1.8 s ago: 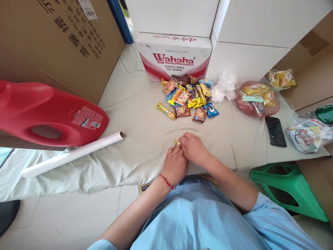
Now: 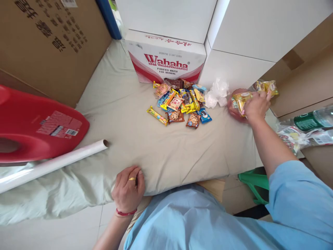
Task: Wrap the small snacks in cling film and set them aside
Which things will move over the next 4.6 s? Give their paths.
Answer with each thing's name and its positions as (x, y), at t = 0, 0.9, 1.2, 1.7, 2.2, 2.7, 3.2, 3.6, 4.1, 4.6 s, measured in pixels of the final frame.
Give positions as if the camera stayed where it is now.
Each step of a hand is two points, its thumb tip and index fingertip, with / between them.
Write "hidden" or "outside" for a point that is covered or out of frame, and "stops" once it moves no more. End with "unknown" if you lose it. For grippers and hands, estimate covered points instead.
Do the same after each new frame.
clear cling film sheet: hidden (222, 124) (190, 149) (181, 154) (191, 157) (192, 159) (190, 149) (182, 153) (180, 146) (191, 141)
left hand: (140, 173)/(142, 169) (141, 174)/(143, 171) (179, 167)/(181, 168) (183, 157)/(180, 160) (177, 158)/(175, 161) (183, 159)/(182, 162) (179, 159)/(175, 161) (164, 155)/(160, 157) (147, 154)/(142, 152) (190, 158)/(190, 148)

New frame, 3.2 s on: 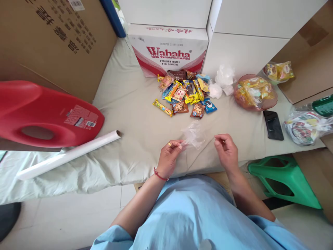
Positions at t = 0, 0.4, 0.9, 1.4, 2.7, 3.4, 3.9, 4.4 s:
clear cling film sheet: (193, 137) (185, 140) (184, 134) (194, 129) (184, 148) (182, 140) (191, 128) (210, 123)
left hand: (183, 146)/(179, 148) (169, 142)/(165, 144) (153, 141)/(149, 140) (194, 145)/(193, 135) unknown
right hand: (212, 142)/(212, 137) (206, 137)/(206, 139) (221, 136)/(221, 138) (221, 136)/(222, 140) (203, 133)/(206, 135) (207, 120)/(205, 121) (206, 135)/(209, 124) (199, 143)/(196, 139)

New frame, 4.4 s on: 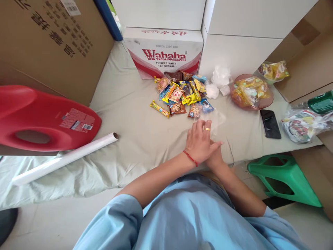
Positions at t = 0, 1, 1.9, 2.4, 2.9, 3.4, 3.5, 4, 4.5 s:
clear cling film sheet: (207, 123) (181, 141) (181, 144) (180, 146) (181, 145) (183, 145) stops
left hand: (221, 140)/(213, 124) (155, 146)/(155, 135) (165, 154)/(173, 154) (170, 144)/(165, 152) (162, 158)/(166, 157) (154, 159)/(159, 159) (154, 159)/(158, 159) (154, 159)/(158, 159) (150, 160)/(155, 161)
right hand: (197, 144)/(194, 139) (202, 153)/(203, 146) (177, 160)/(169, 154) (188, 167)/(183, 162) (202, 140)/(202, 131) (212, 135)/(213, 133) (213, 134)/(213, 133) (210, 146)/(209, 134) (217, 132)/(215, 129)

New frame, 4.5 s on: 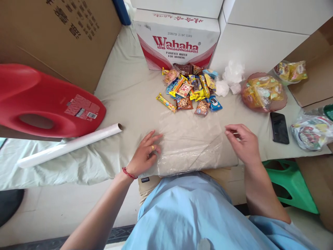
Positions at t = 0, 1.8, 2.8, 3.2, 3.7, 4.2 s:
brown chocolate snack bar: hidden hidden (191, 138) (190, 138) (203, 132) (183, 137)
left hand: (154, 155)/(159, 155) (172, 142)/(171, 129) (172, 141)/(171, 128) stops

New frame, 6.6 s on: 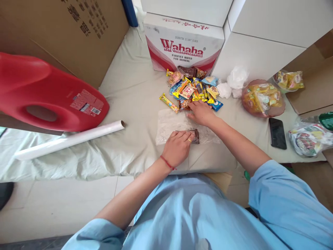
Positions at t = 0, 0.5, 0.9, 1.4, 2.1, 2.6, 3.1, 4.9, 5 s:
clear cling film sheet: (187, 129) (182, 133) (184, 137) (182, 139) (189, 136) (183, 134) (176, 132) (274, 108) (273, 108)
brown chocolate snack bar: (187, 137) (187, 138) (185, 138) (182, 137) (184, 134) (183, 134) (176, 132) (273, 107) (273, 107)
left hand: (190, 142)/(196, 136) (188, 142)/(193, 137) (158, 144)/(165, 146) (171, 140)/(166, 138) (188, 150)/(190, 138) (187, 148)/(190, 139) (175, 164)/(179, 161) (151, 153)/(152, 148) (151, 154)/(153, 148)
right hand: (188, 115)/(188, 106) (189, 127)/(186, 127) (192, 144)/(181, 144) (191, 148)/(183, 144) (204, 139)/(204, 132) (190, 128)/(192, 129) (165, 139)/(172, 130) (285, 101)/(281, 98) (281, 103)/(280, 100)

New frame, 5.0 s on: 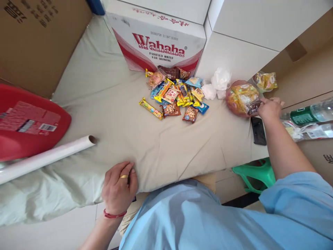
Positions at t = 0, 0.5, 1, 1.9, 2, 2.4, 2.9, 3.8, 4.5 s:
brown chocolate snack bar: (254, 107) (246, 105) (249, 105) (257, 106) stops
crumpled cling film piece: (221, 78) (221, 78) (221, 78) (221, 78) (222, 77) (226, 76) (191, 142) (173, 153) (176, 151)
crumpled cling film piece: hidden hidden hidden hidden hidden (228, 74) (192, 142) (219, 114) (220, 107)
left hand: (133, 171)/(136, 163) (132, 171)/(135, 163) (131, 171)/(134, 163) (132, 171)/(135, 163) (132, 171)/(135, 163) (131, 171)/(137, 166) (184, 160)/(182, 150) (170, 157)/(170, 157) (165, 155)/(164, 155)
right hand: (261, 103)/(259, 100) (244, 100)/(243, 96) (241, 98)/(240, 96) (226, 80)/(229, 74) (225, 74)/(230, 69) (233, 80)/(232, 80) (192, 150)/(195, 148) (212, 128)/(214, 120) (191, 156)/(193, 155)

